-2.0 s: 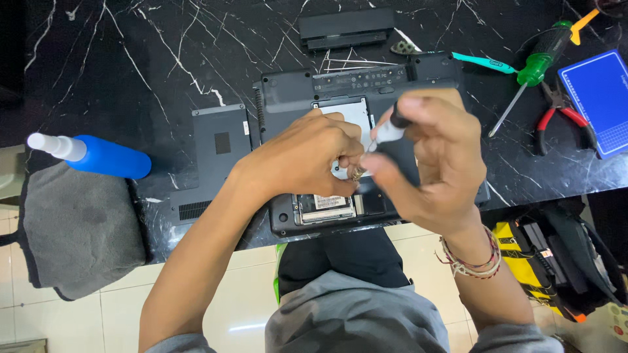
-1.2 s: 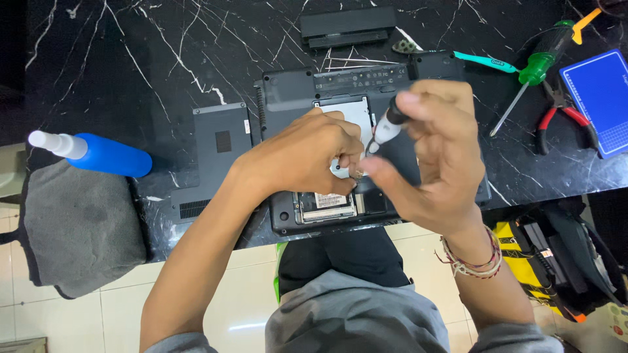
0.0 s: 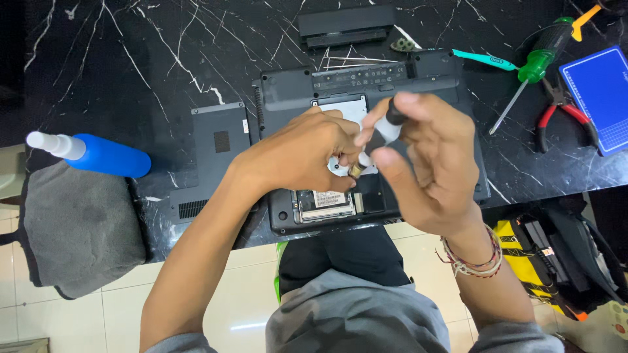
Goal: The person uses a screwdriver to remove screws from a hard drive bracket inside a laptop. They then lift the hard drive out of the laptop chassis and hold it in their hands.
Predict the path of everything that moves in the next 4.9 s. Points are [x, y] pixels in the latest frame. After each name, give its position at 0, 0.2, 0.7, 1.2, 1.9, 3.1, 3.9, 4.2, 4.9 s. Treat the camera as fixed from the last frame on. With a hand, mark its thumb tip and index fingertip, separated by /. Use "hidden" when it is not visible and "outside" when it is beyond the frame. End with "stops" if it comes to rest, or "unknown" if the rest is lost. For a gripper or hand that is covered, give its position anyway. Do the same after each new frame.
black and white precision screwdriver: [381, 135] [378, 140] [379, 131] [393, 133] [470, 105] [486, 105] [427, 135] stops
tiny black screw: hidden hidden hidden hidden [363, 156] hidden [368, 147] [369, 145] [370, 135]
left hand: [346, 182]/[335, 172] [349, 181]/[335, 169] [339, 187]/[332, 175] [345, 183]/[340, 178] [363, 174]/[354, 165] [363, 145]/[356, 151] [365, 155]/[365, 160] [364, 150]/[364, 159] [363, 135]/[365, 147]
right hand: [381, 153]/[404, 109] [366, 163]/[402, 113] [370, 150]/[406, 97] [387, 147]/[433, 101] [459, 111]/[572, 65] [450, 111]/[439, 85] [367, 146]/[371, 137] [367, 147]/[375, 136] [368, 139]/[379, 128]

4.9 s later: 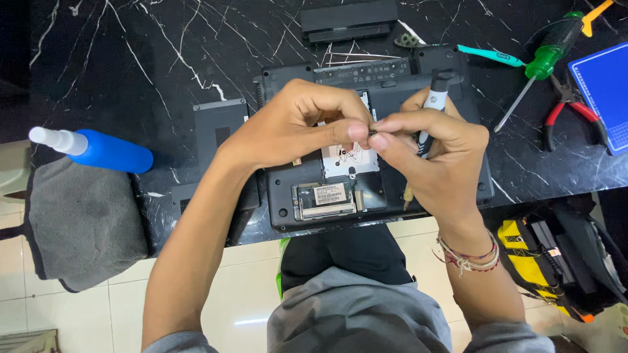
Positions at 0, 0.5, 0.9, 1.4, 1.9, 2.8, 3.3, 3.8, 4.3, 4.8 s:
black and white precision screwdriver: [427, 132] [399, 149] [393, 151] [393, 151] [431, 106] [558, 133] outside outside outside outside
tiny black screw: [372, 131] [374, 115] [372, 111] [368, 105] [365, 97] [502, 125] hidden hidden hidden hidden
left hand: [364, 131]/[366, 144] [366, 111]/[360, 115] [367, 113]/[362, 110] [365, 106]/[366, 103] [362, 96]/[360, 96] [493, 124]/[496, 127] [623, 138]/outside outside outside outside
right hand: [370, 136]/[381, 125] [376, 124]/[374, 119] [379, 119]/[372, 118] [385, 118]/[374, 109] [436, 110]/[488, 43] [561, 121]/[627, 99] outside outside outside outside

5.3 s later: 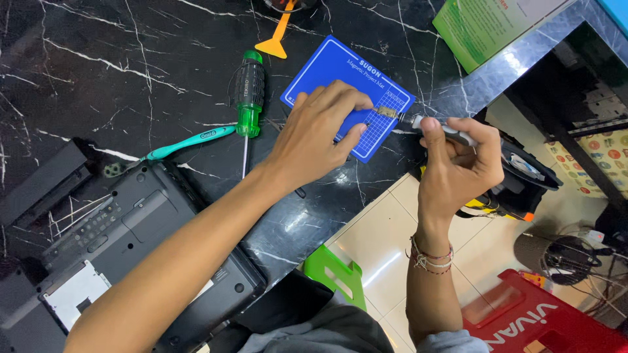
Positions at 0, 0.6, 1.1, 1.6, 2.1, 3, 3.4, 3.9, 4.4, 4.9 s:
black and white precision screwdriver: [437, 127] [434, 128] [435, 129] [438, 128] [437, 129] [422, 135] [333, 186] [112, 283] [27, 315] [51, 295]
left hand: [362, 127]/[374, 108] [367, 126]/[385, 109] [386, 109]/[377, 112] [370, 101]/[379, 109] [379, 115]/[376, 117] [327, 133]/[347, 101] [222, 208]/[230, 180] [58, 312]/[47, 289] [25, 350]/[28, 345] outside
right hand: [432, 117]/[453, 121] [427, 117]/[447, 124] [427, 116]/[444, 129] [427, 116]/[445, 129] [429, 116]/[445, 130] [423, 125]/[447, 129] [319, 179]/[396, 160] [108, 283]/[76, 236] [25, 318]/outside [54, 299]/outside

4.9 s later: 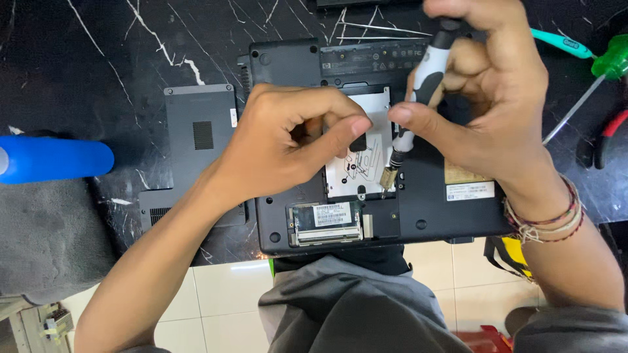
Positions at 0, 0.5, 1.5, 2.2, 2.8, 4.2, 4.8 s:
black and white precision screwdriver: [419, 98] [422, 95] [442, 88] [449, 85] [435, 158] [430, 160] [426, 159]
left hand: [365, 122]/[360, 138] [363, 124]/[359, 138] [353, 198]/[375, 73] [361, 198]/[391, 84] [358, 186]/[385, 112] [360, 190]/[380, 100] [363, 192]/[381, 102]
right hand: [389, 104]/[435, 13] [398, 98]/[444, 15] [425, 83]/outside [444, 59]/outside [383, 185]/[389, 157] [376, 194]/[402, 118] [378, 191]/[403, 121]

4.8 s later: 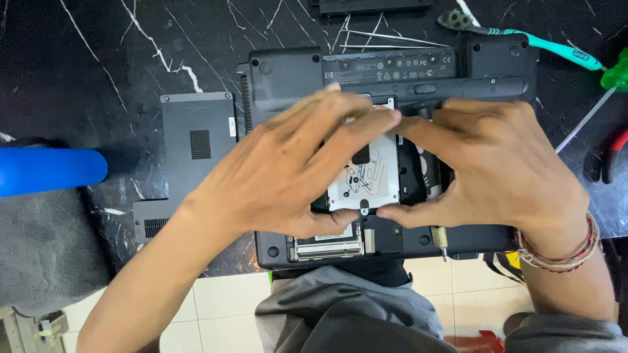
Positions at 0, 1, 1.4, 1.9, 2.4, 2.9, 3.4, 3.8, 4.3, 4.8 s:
black and white precision screwdriver: [431, 175] [426, 176] [426, 177] [426, 179] [424, 180] [425, 164] stops
hard drive in silver bracket: [361, 156] [362, 158] [362, 159] [361, 160] [359, 161] [362, 141] stops
left hand: [366, 209]/[388, 118] [370, 211]/[385, 116] [366, 204]/[389, 140] [364, 196]/[390, 154] [358, 201]/[391, 138] [354, 191]/[354, 105] [357, 192]/[349, 123] [358, 190]/[346, 134] [352, 196]/[357, 119] [356, 194]/[344, 142]
right hand: [381, 206]/[408, 135] [377, 206]/[401, 132] [379, 210]/[395, 122] [378, 213]/[385, 120] [376, 215]/[393, 131] [378, 197]/[389, 89] [373, 199]/[385, 94] [373, 201]/[387, 97] [374, 194]/[386, 97] [382, 197]/[388, 99]

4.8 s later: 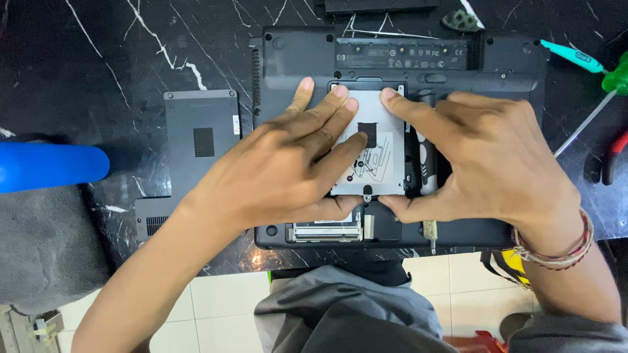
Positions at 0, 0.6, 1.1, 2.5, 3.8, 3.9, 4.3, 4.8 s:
black and white precision screwdriver: [428, 167] [428, 168] [430, 172] [461, 151] [466, 153] [475, 165] [466, 186] [473, 198]
hard drive in silver bracket: [368, 141] [368, 144] [370, 145] [358, 141] [346, 116] [355, 113] [369, 101] [383, 156]
left hand: [361, 192]/[350, 141] [361, 202]/[356, 153] [367, 211]/[361, 141] [339, 216]/[352, 83] [263, 83]/[360, 54] [273, 89]/[349, 44] [303, 124]/[350, 55] [347, 173]/[340, 142]
right hand: [386, 196]/[394, 98] [388, 198]/[394, 105] [389, 199]/[396, 107] [465, 87]/[444, 83] [470, 92]/[445, 85] [460, 105]/[428, 98] [414, 135]/[437, 136] [421, 145]/[423, 149]

